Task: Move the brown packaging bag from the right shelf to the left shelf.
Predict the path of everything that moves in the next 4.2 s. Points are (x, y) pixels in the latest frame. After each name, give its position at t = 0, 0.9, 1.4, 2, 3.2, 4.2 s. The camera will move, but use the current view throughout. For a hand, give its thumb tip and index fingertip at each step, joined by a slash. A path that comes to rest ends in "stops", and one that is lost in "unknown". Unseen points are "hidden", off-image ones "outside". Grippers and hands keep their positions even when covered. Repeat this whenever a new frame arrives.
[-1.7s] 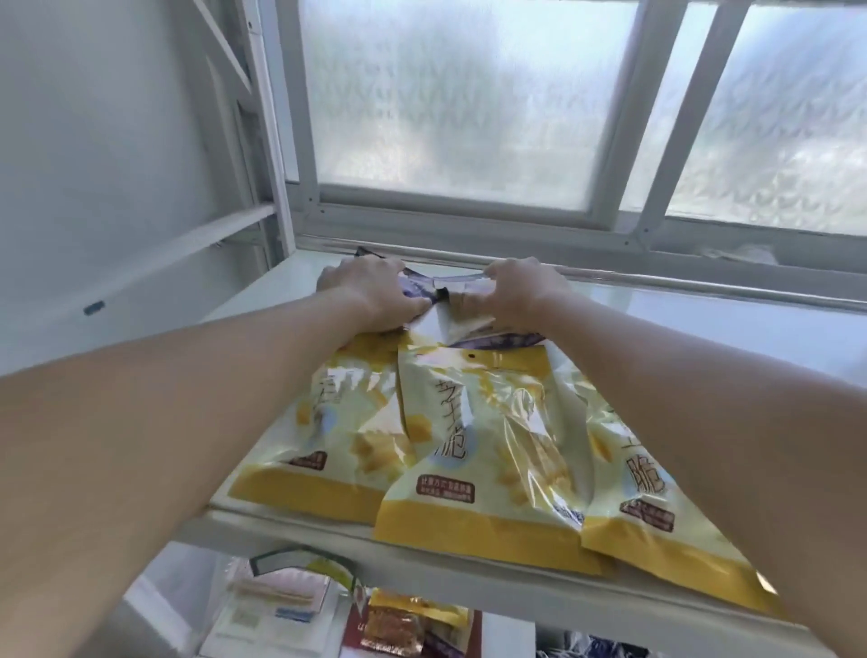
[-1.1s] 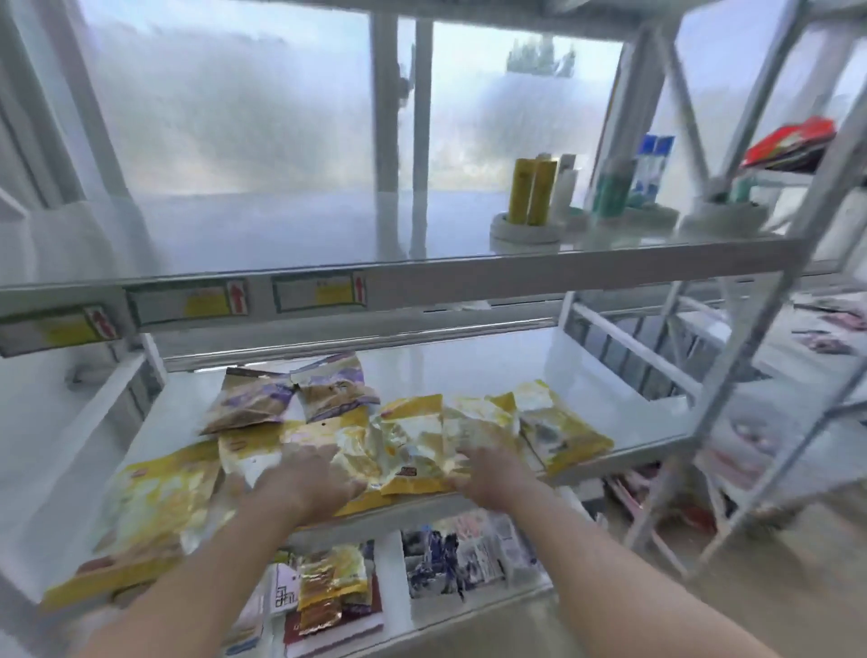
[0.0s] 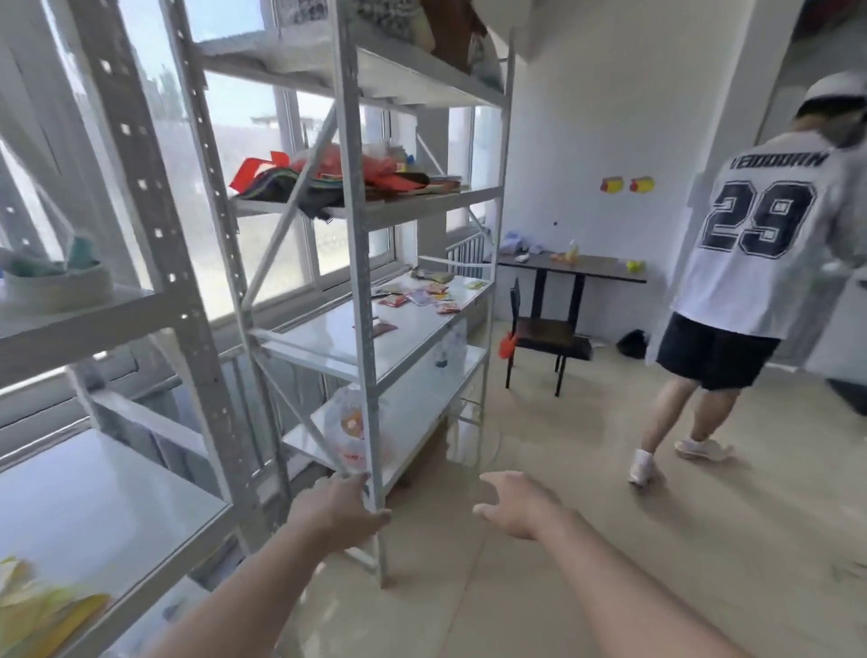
left hand: (394, 511)/(372, 474) (465, 334)/(450, 327) (488, 299)/(472, 299) (468, 286)/(452, 286) (410, 283)/(396, 293) (386, 282)/(379, 285)
right hand: (475, 507)/(484, 472) (515, 339)/(521, 332) (528, 300)/(527, 296) (492, 280)/(488, 278) (427, 281)/(421, 278) (428, 278)/(420, 271)

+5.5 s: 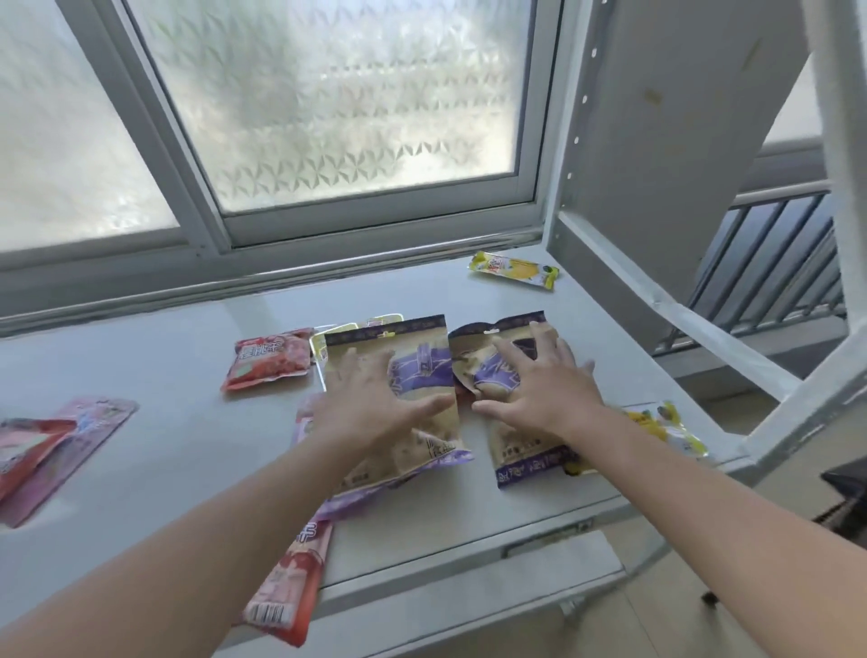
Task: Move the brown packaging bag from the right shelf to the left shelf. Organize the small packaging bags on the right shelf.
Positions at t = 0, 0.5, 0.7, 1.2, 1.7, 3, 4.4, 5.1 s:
brown and purple snack bag: (393, 404) (397, 373) (376, 335) outside hidden hidden outside hidden
brown and purple snack bag: (512, 396) (522, 366) (533, 329) (291, 427) hidden hidden outside hidden
left hand: (452, 397)/(394, 353) (422, 386)/(400, 331) (404, 352)/(377, 285) (81, 575)/(10, 432) unknown
right hand: (473, 405)/(494, 338) (513, 382)/(500, 330) (524, 354)/(511, 296) (305, 425)/(297, 324) unknown

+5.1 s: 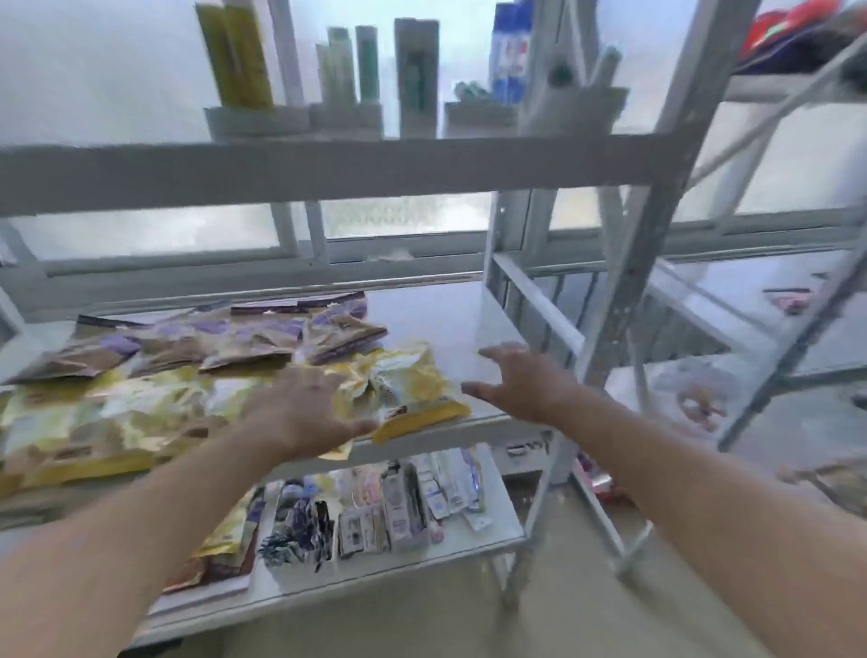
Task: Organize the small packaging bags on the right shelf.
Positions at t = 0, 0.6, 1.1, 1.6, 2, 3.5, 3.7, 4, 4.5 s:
left hand: (379, 421)/(347, 371) outside outside outside outside outside outside outside outside
right hand: (461, 382)/(480, 345) outside outside outside outside outside outside outside outside

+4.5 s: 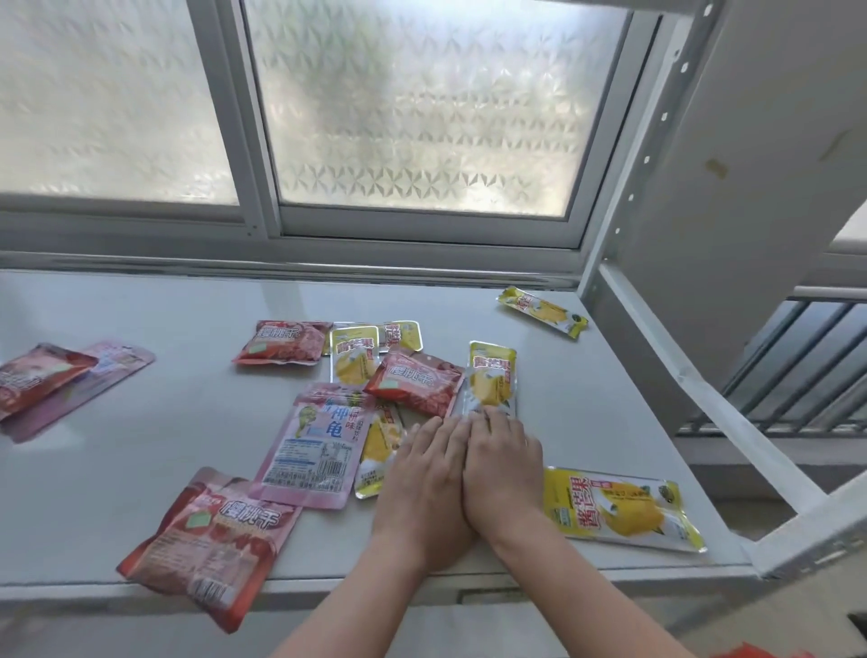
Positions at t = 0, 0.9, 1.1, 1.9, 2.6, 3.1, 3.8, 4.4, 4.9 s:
small yellow mango packet: (543, 312) (537, 307) (543, 318) (524, 400) (517, 386) (499, 335) (500, 330) stops
small yellow mango packet: (490, 381) (475, 386) (475, 386) (475, 386) (464, 373) (452, 324) stops
left hand: (478, 484)/(472, 420) (511, 482)/(469, 416) (512, 485)/(459, 411) (494, 481)/(461, 427) (492, 503)/(455, 451) (511, 493)/(458, 448) (463, 360)/(456, 334) (472, 363)/(452, 370) (475, 362)/(461, 354)
right hand: (474, 440)/(471, 439) (528, 326)/(543, 303) (522, 346)/(544, 341) (486, 466)/(480, 427) (464, 433)/(478, 398) (445, 363)/(463, 341) (470, 377)/(492, 355) stops

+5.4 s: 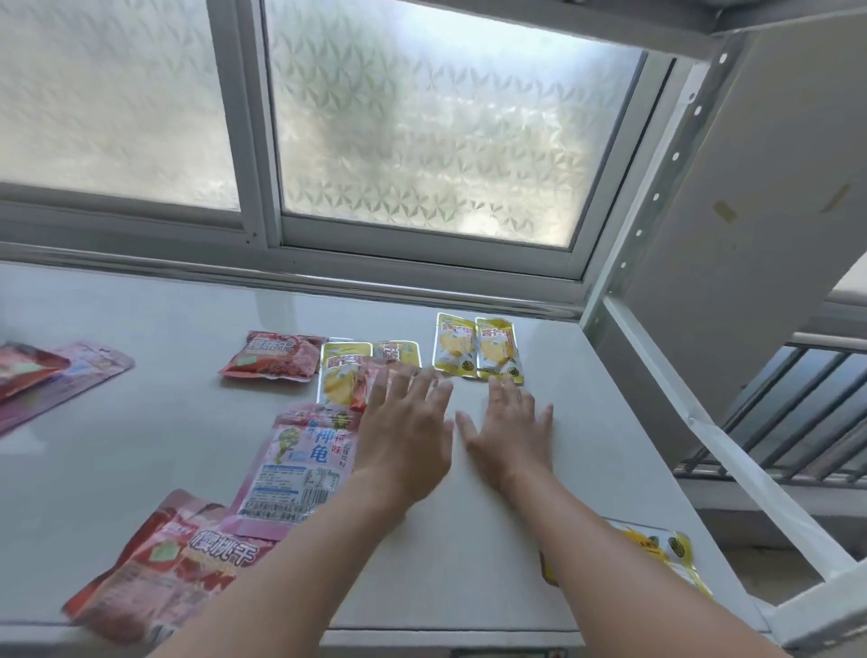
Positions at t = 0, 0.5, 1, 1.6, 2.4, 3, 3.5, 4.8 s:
small yellow mango packet: (370, 468) (370, 468) (374, 478) (452, 509) (448, 494) (449, 496) (468, 446) (462, 422)
small yellow mango packet: (637, 554) (637, 554) (637, 554) (637, 554) (568, 539) (537, 555) (557, 442) (523, 431)
left hand: (447, 422)/(441, 388) (237, 594)/(243, 532) (234, 640)/(206, 629) (352, 586)/(339, 537) (509, 623)/(474, 531) outside/(457, 608) (508, 539)/(497, 465) (265, 484)/(241, 438)
right hand: (463, 410)/(494, 376) (336, 536)/(354, 490) (316, 582)/(355, 491) (389, 657)/(427, 573) (585, 583)/(584, 525) outside/(543, 634) (547, 530)/(536, 459) (370, 408)/(362, 381)

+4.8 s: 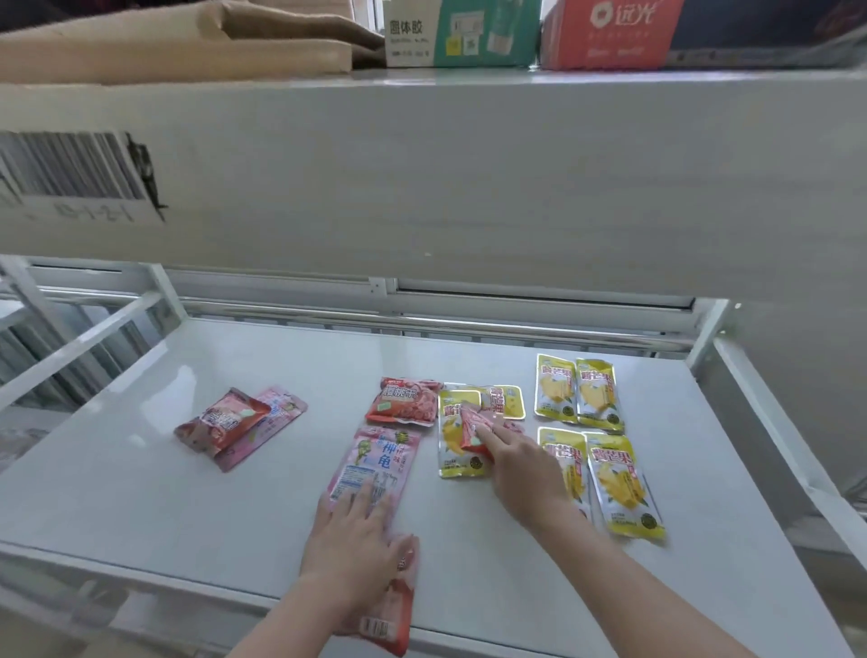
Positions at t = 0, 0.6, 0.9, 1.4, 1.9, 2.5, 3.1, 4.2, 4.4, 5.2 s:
small yellow mango packet: (623, 484) (623, 484) (623, 484) (623, 484) (623, 484) (623, 484) (623, 484) (624, 470) (622, 463) (623, 472)
small yellow mango packet: (459, 433) (459, 433) (459, 433) (439, 441) (437, 451) (441, 419) (566, 576) (570, 591) (564, 578) (567, 588)
small yellow mango packet: (496, 402) (496, 402) (502, 399) (465, 418) (475, 447) (460, 472) (683, 613) (659, 624) (655, 611) (647, 596)
small red dried cherry packet: (484, 430) (370, 475) (361, 475) stops
left hand: (416, 524)/(390, 478) (333, 496)/(350, 432) (438, 518)/(440, 456) (464, 488)/(453, 436) (432, 471)/(437, 475) (402, 417)/(405, 423) outside/(582, 648) (618, 559)/(583, 491) (617, 548)/(577, 482) (529, 580)/(487, 484)
right hand: (485, 458)/(478, 433) (378, 460)/(392, 440) (476, 408)/(496, 385) (471, 486)/(464, 478) (469, 463)/(465, 424) (464, 498)/(482, 465) (665, 620)/(713, 601) (627, 563)/(613, 495) (623, 550)/(607, 486) (558, 551)/(551, 497)

